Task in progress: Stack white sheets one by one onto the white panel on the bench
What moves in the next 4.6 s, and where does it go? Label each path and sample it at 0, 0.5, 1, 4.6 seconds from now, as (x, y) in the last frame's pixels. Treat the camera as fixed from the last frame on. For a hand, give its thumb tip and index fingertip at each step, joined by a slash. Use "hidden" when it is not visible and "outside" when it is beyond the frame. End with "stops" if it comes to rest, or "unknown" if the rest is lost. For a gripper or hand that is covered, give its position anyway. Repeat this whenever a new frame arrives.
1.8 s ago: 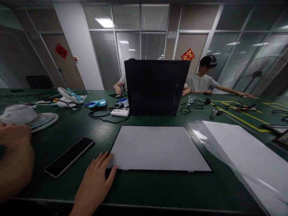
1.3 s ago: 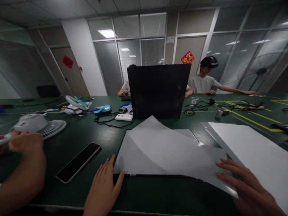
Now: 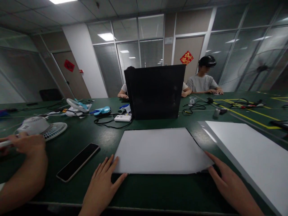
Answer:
translucent film sheet: (160, 151) (159, 151) (160, 151) (143, 166)
left hand: (123, 173)/(117, 158) (123, 173)/(117, 159) (122, 173)/(117, 159) (121, 171)/(108, 157)
right hand: (209, 165)/(207, 154) (208, 164)/(214, 151) (204, 167)/(206, 154) unknown

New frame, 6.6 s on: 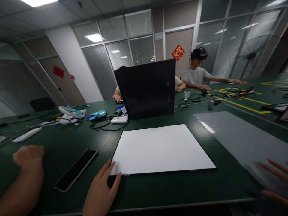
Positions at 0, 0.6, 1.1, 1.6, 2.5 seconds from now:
translucent film sheet: (243, 143) (192, 150) (161, 154) (160, 151) (159, 149)

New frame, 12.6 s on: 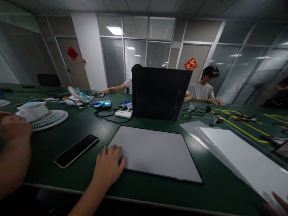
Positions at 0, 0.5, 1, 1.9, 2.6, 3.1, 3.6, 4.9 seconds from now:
translucent film sheet: (212, 147) (212, 147) (212, 147) (212, 147) (188, 149) (160, 152) (158, 152) (158, 153)
opaque white sheet: (245, 158) (202, 154) (158, 149) (156, 151) stops
left hand: (122, 156)/(120, 148) (122, 155)/(120, 148) (117, 148)/(112, 142) (119, 154)/(114, 147) (120, 151)/(118, 146) (118, 150)/(114, 142) (119, 153)/(118, 147) (122, 155)/(120, 147)

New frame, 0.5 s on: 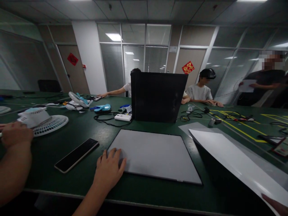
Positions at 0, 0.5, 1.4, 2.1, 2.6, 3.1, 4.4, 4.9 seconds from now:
translucent film sheet: (194, 129) (194, 129) (194, 129) (178, 139) (157, 153) (154, 152) stops
opaque white sheet: (198, 154) (156, 150) (154, 153) stops
left hand: (122, 159)/(120, 151) (117, 152)/(112, 146) (119, 157)/(113, 151) (120, 154)/(117, 150) (118, 153)/(114, 146) (119, 156)/(118, 150) (121, 159)/(119, 151) (121, 159)/(120, 151)

